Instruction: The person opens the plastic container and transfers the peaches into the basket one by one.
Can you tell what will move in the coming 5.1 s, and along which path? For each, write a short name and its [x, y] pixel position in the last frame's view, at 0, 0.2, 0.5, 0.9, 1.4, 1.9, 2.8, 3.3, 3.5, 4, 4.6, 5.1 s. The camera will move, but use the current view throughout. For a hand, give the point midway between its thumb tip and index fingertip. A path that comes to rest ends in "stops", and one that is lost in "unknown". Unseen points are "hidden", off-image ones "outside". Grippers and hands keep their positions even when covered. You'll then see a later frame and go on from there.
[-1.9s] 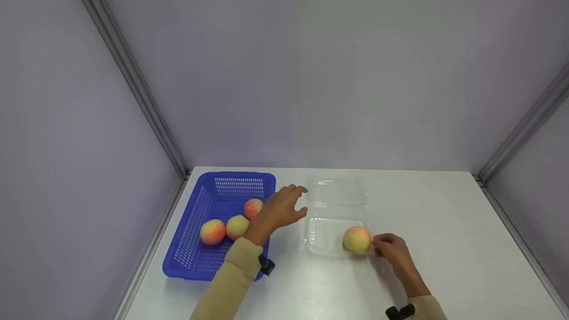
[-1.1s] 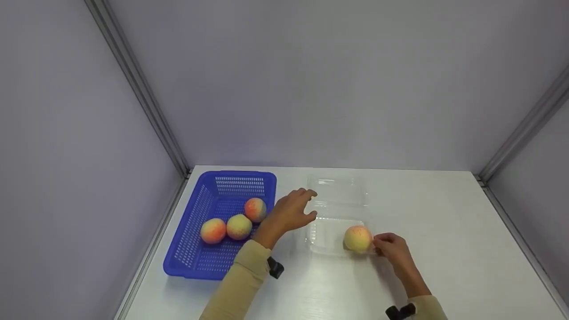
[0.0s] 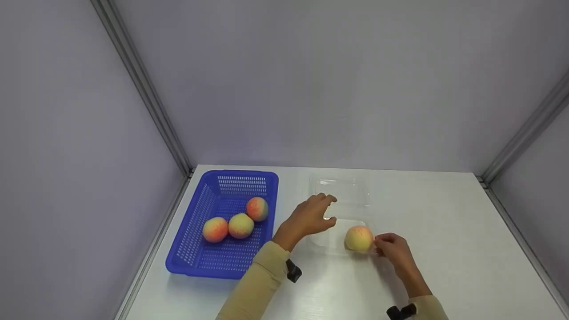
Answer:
left hand: [335, 208] [338, 209] [342, 213] [346, 217] [349, 220] [353, 222] [360, 230] [362, 232] [363, 233] [369, 232] [368, 235] [368, 237]

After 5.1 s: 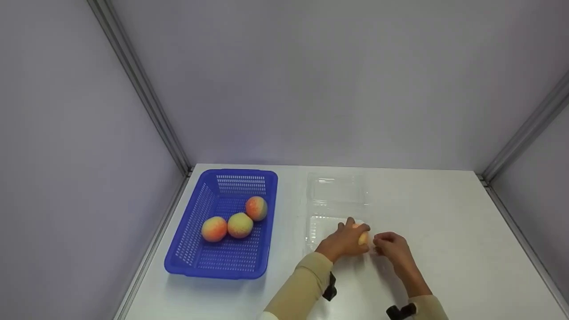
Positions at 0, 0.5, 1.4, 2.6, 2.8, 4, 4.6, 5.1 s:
yellow-red peach: [357, 236] [356, 235] [354, 233] [351, 226] [350, 224] [340, 211] [330, 203] [324, 198]
left hand: [368, 237] [367, 235] [366, 233] [362, 225] [361, 224] [350, 211] [340, 202] [335, 197]

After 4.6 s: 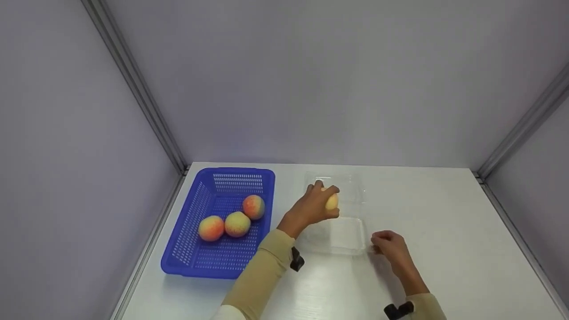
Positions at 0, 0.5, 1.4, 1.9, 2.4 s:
yellow-red peach: [328, 201] [322, 196] [311, 189] [304, 186] [297, 183]
left hand: [338, 200] [333, 195] [322, 189] [315, 186] [309, 183]

